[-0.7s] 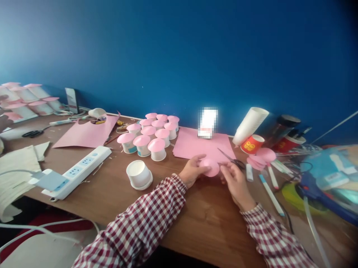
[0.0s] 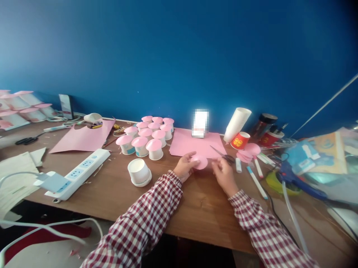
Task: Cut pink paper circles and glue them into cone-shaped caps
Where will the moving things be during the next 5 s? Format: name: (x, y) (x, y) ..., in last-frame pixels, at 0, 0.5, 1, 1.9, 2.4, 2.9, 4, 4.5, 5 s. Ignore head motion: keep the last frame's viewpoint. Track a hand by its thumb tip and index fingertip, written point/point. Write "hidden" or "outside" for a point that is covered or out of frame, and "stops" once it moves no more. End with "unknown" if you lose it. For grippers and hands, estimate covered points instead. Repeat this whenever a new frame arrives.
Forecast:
dark-handled scissors: (225, 156) (225, 156) (225, 156) (225, 158) (219, 161) (219, 166) (217, 164) (210, 168) (207, 174)
stack of pink paper circles: (199, 162) (196, 161) (194, 165) (194, 161) (199, 163) (200, 164) (194, 170) stops
left hand: (200, 161)/(197, 152) (196, 160)/(192, 152) (195, 164)/(190, 154) (195, 165)/(191, 156) (198, 170)/(195, 167) (193, 171)/(198, 162) (194, 165)/(191, 162) (193, 164)/(191, 161) (195, 166)/(192, 164)
right hand: (213, 162)/(213, 160) (212, 165)/(211, 162) (222, 162)/(220, 157) (227, 160)/(225, 155) (226, 161)/(226, 155) (223, 163)/(223, 156) (218, 163)/(213, 161) (209, 176)/(208, 165) (207, 184)/(204, 171)

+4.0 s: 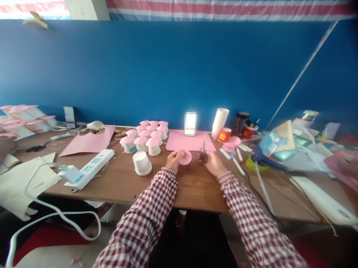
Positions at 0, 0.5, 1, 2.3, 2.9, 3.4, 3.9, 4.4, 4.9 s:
dark-handled scissors: (204, 152) (198, 155) (196, 159) (204, 155) (197, 159) (203, 155) (197, 163) stops
stack of pink paper circles: (185, 157) (183, 157) (184, 159) (192, 158) (193, 170) (189, 162) (186, 160) stops
left hand: (185, 153)/(183, 152) (185, 152)/(183, 152) (186, 154)/(184, 154) (193, 162)/(195, 153) (195, 165)/(196, 155) (191, 159)/(189, 150) (185, 154)/(183, 147) stops
right hand: (204, 150)/(200, 149) (197, 160)/(196, 152) (196, 166)/(194, 158) (198, 159)/(198, 153) (198, 169)/(195, 157) (199, 160)/(197, 154) (197, 164)/(194, 166) (196, 166)/(193, 165) (196, 167)/(193, 166)

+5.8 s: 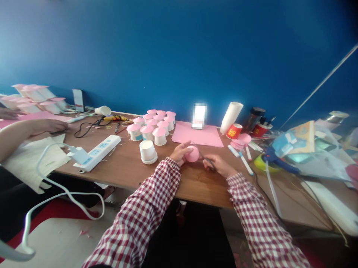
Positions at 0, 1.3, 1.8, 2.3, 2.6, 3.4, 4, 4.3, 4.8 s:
dark-handled scissors: (205, 159) (205, 158) (205, 158) (204, 158) (204, 158) (204, 158) (204, 155) (213, 151) (211, 151)
right hand: (203, 161)/(199, 160) (203, 161)/(199, 160) (203, 160)/(200, 160) (203, 160)/(199, 160) (203, 161)/(199, 160) (203, 161)/(199, 161) (202, 160)/(202, 155) (210, 157)/(215, 155) (211, 156)/(215, 152)

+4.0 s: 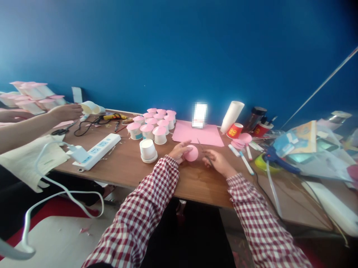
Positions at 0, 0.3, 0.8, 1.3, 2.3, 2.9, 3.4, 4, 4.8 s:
dark-handled scissors: (205, 154) (213, 151) (211, 150) (210, 150) (211, 153) stops
stack of pink paper circles: (244, 138) (244, 138) (244, 138) (244, 138) hidden (234, 134) (198, 152) (200, 148) (198, 147)
left hand: (193, 147)/(192, 140) (191, 147)/(191, 140) (192, 148)/(190, 141) (194, 153)/(193, 142) (190, 149)/(191, 144) (195, 145)/(195, 142) (196, 144)/(201, 143) (197, 149)/(196, 141) (198, 150)/(199, 146)
right hand: (203, 159)/(203, 155) (211, 156)/(216, 154) (212, 156)/(216, 151) (213, 156)/(216, 151) unknown

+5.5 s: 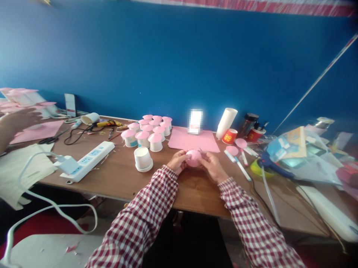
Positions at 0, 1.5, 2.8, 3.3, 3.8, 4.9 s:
stack of pink paper circles: (194, 158) (193, 153) (171, 149) (171, 148) (171, 148) (194, 155)
left hand: (192, 155)/(193, 150) (189, 153)/(188, 147) (165, 144)/(171, 145) (169, 144)/(172, 145) (172, 143)/(174, 144) (194, 156)/(193, 151)
right hand: (198, 158)/(197, 153) (198, 157)/(199, 153) (209, 154)/(209, 151) (230, 148)/(238, 145) (235, 145)/(238, 142) (199, 155)/(202, 146)

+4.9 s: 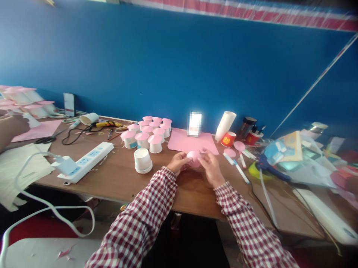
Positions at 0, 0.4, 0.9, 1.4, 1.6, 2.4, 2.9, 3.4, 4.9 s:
dark-handled scissors: (206, 162) (206, 162) (206, 162) (206, 162) (206, 162) (209, 161) (206, 167) (204, 159) (201, 168)
stack of pink paper circles: (194, 157) (193, 158) (192, 157) (192, 161) (191, 159) (187, 156) (183, 153) (184, 155) (188, 159)
left hand: (194, 158)/(193, 153) (191, 155)/(190, 152) (190, 154)/(189, 149) (196, 161)/(194, 156) (193, 157)/(190, 154) (189, 153)/(187, 152) (183, 150)/(183, 148) (185, 151)/(184, 151) (191, 156)/(189, 153)
right hand: (199, 157)/(201, 148) (202, 155)/(202, 149) (198, 159)/(201, 149) (202, 156)/(206, 146) (209, 156)/(210, 155) (210, 163)/(208, 158) (211, 171)/(209, 163) (204, 163)/(201, 158) (200, 172)/(195, 166)

